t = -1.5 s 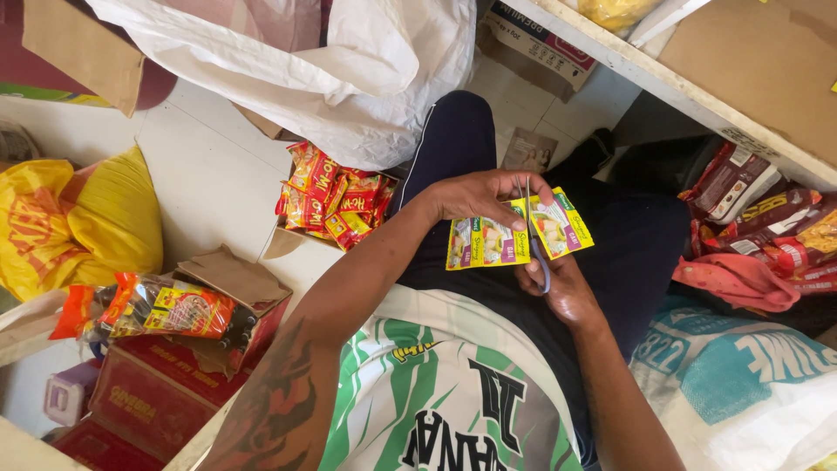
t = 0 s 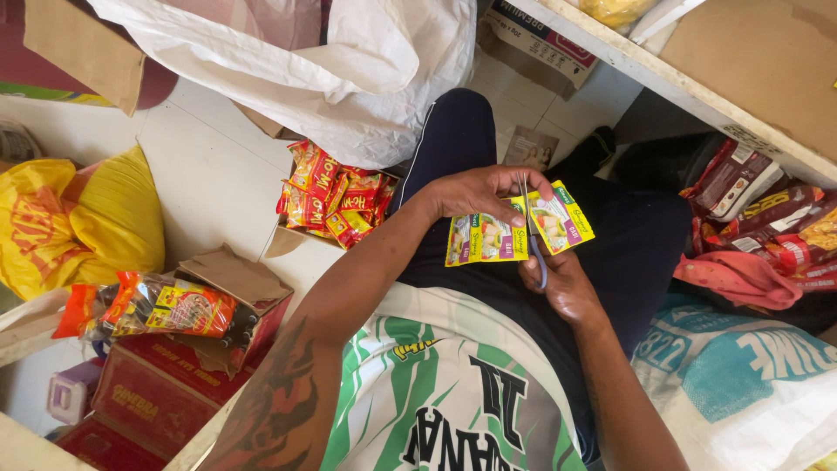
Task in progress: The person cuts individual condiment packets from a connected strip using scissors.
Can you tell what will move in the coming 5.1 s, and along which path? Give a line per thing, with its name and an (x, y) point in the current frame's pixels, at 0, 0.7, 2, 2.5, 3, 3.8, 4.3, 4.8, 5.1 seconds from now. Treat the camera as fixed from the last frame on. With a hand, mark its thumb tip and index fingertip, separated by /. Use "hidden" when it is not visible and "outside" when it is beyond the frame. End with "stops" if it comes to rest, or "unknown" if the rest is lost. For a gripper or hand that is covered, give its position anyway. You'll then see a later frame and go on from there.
purple-handled scissors: (534, 238) (548, 262) (675, 208) (598, 214) (634, 210) (554, 277) (551, 277) (574, 278) (546, 287)
strip of yellow Knorr packets: (487, 235) (495, 226) (511, 230) (525, 231) (554, 216) (540, 180) (536, 184) (535, 190) (535, 191)
single yellow Knorr packet: (560, 217) (561, 187) outside outside outside outside hidden hidden hidden
left hand: (523, 227)/(550, 201) (524, 212)/(551, 178) (528, 210)/(552, 186) (543, 209)/(552, 188) (536, 228)/(569, 185) (523, 207)/(548, 160) (520, 208)/(547, 169) (518, 213)/(548, 176) (518, 212)/(547, 177)
right hand: (528, 259)/(528, 271) (542, 291)/(534, 280) (653, 209)/(653, 203) (569, 234)/(577, 221) (593, 218)/(605, 210) (554, 304)/(551, 280) (549, 307)/(543, 279) (547, 311)/(546, 287) (546, 316)/(544, 297)

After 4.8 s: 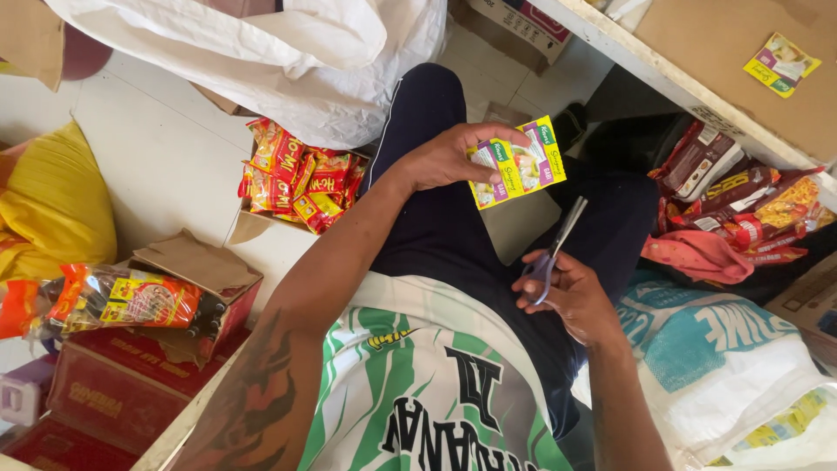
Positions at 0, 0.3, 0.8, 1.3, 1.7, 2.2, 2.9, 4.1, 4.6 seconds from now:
purple-handled scissors: (553, 251) (526, 261) (555, 262) (547, 250) (540, 245) (531, 233) stops
right hand: (528, 285)/(526, 261) (526, 290)/(523, 271) (524, 291)/(526, 262) (542, 279)/(532, 260) (539, 273)/(525, 259) (530, 257)/(517, 244) stops

